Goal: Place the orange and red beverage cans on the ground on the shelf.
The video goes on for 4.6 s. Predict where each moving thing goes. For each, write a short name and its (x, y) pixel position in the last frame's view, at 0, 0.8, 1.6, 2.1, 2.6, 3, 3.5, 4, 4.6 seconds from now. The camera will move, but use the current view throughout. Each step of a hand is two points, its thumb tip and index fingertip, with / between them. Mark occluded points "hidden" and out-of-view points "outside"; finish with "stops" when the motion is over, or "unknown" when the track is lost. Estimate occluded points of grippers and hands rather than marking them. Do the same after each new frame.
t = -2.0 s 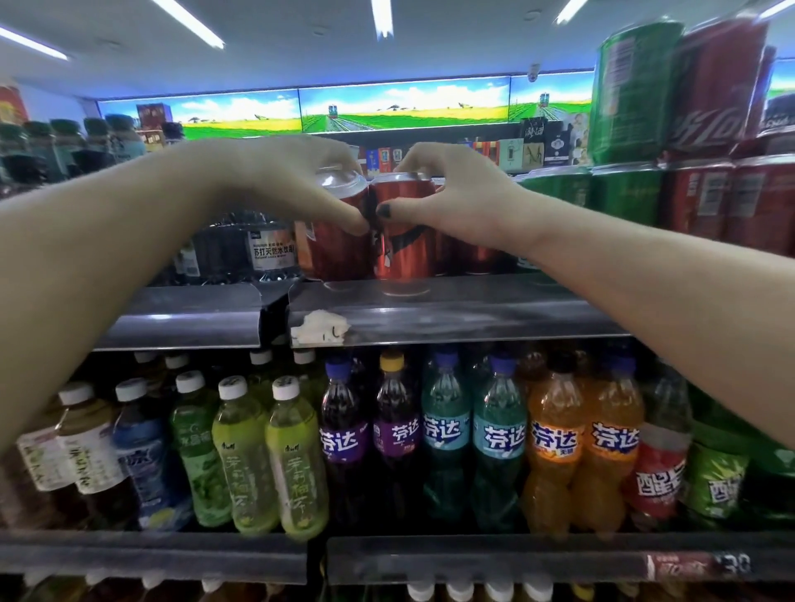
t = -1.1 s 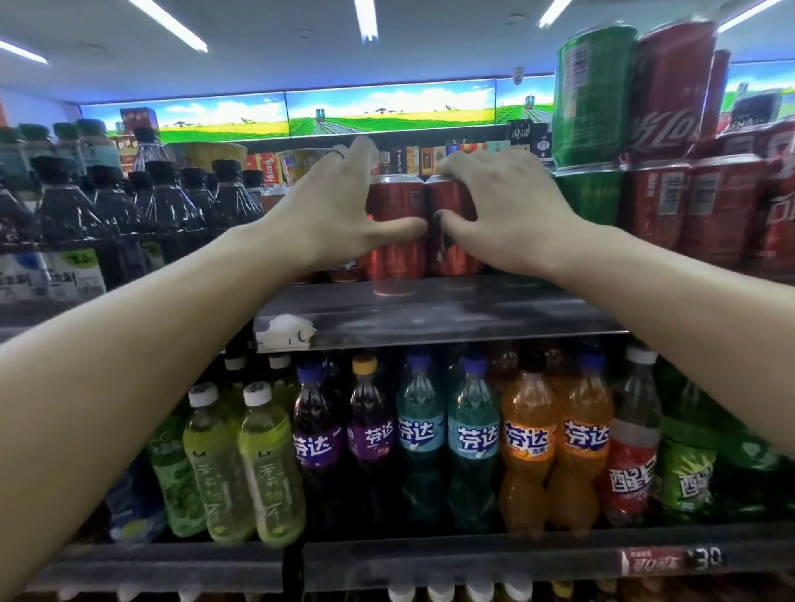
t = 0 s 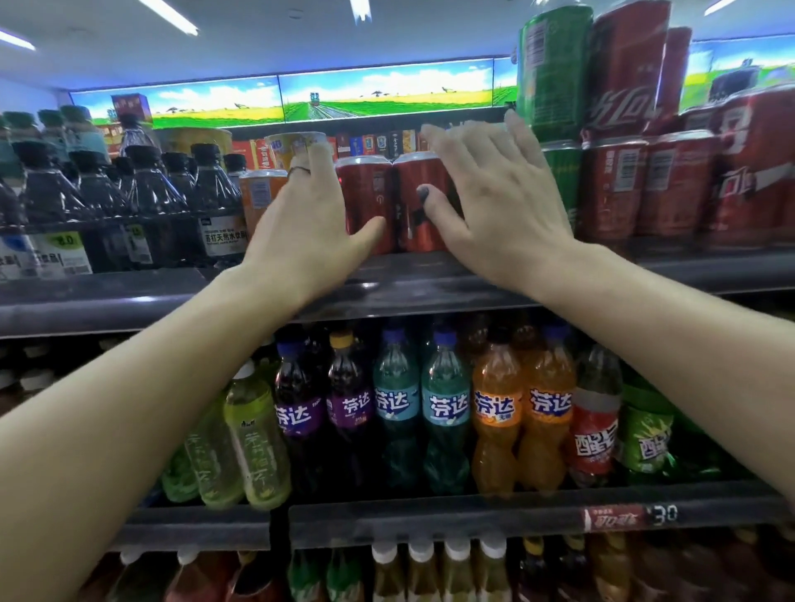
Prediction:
left hand: (384, 222)/(332, 154) outside/(625, 595) outside outside outside outside outside outside outside
right hand: (428, 185)/(434, 129) (659, 547)/(644, 518) outside outside outside outside outside outside outside

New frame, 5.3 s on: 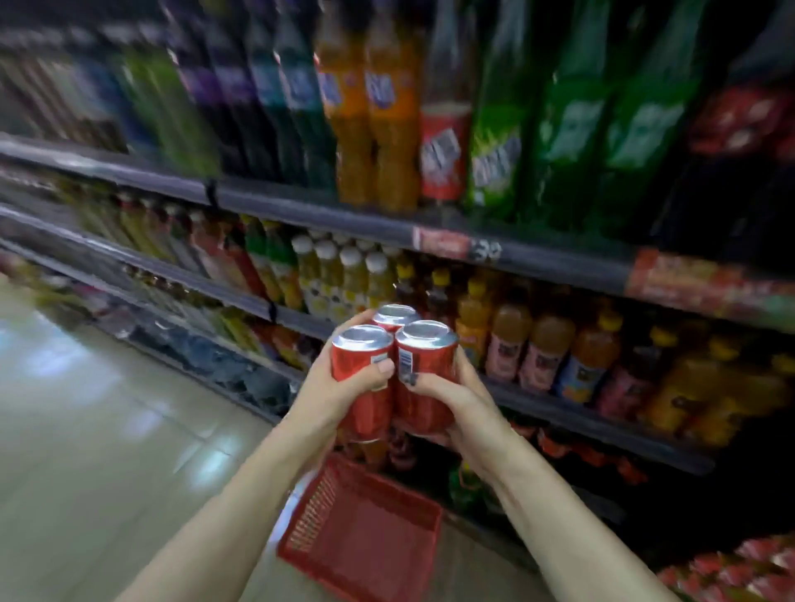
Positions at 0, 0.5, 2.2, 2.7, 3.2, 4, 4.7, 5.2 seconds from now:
red soda can: (363, 382) outside outside outside outside outside stops
red soda can: (395, 323) outside hidden hidden hidden outside stops
red soda can: (425, 377) (37, 41) outside outside outside outside outside outside
left hand: (396, 371)/(378, 320) outside outside outside outside outside outside outside
right hand: (403, 383)/(410, 336) (31, 62)/outside outside outside outside outside outside outside

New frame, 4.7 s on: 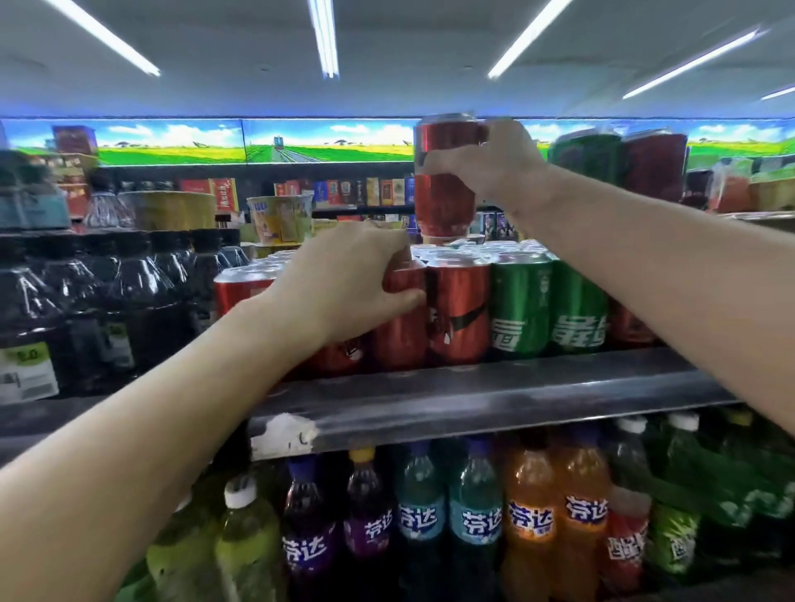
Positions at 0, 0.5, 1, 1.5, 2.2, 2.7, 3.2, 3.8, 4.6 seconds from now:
red soda can: (338, 341) (338, 341) (338, 341) (332, 318) (340, 155) (392, 200) (395, 201) (392, 202) (381, 230)
red soda can: (446, 176) (443, 201) (446, 201) (445, 200) (445, 202) (445, 202) (444, 202) (446, 201) (458, 177)
left hand: (424, 290)/(396, 272) (415, 297)/(401, 265) (382, 307)/(352, 251) (370, 315)/(342, 257) (374, 113)/(340, 100) (421, 168)/(377, 147) (424, 171)/(383, 150) (417, 203)/(378, 155) (354, 179)/(321, 168)
right hand: (419, 164)/(439, 162) (415, 190)/(441, 191) (413, 195)/(446, 191) (399, 214)/(446, 202) (433, 116)/(487, 73) (451, 135)/(438, 116) (441, 163)/(431, 148) (443, 161)/(457, 126) (354, 159)/(351, 144)

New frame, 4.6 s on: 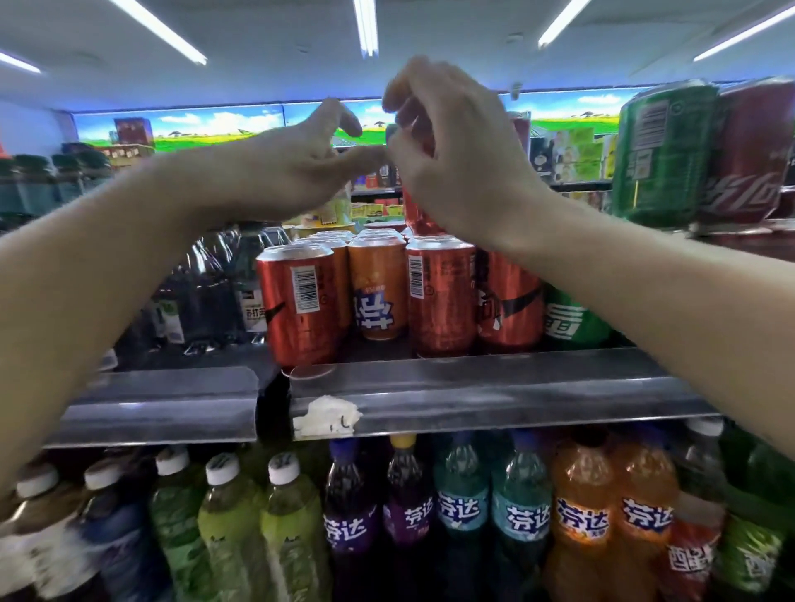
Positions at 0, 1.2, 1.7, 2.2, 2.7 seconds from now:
red soda can: (299, 305) (493, 119) (519, 158) (514, 170) (515, 170)
left hand: (399, 148)/(363, 140) (443, 81)/(394, 109) (469, 273)/(453, 222) (479, 288)/(468, 227) (489, 290)/(474, 222)
right hand: (399, 125)/(396, 110) (446, 128)/(481, 83) (470, 155)/(522, 108) (466, 167)/(520, 121) (471, 169)/(531, 145)

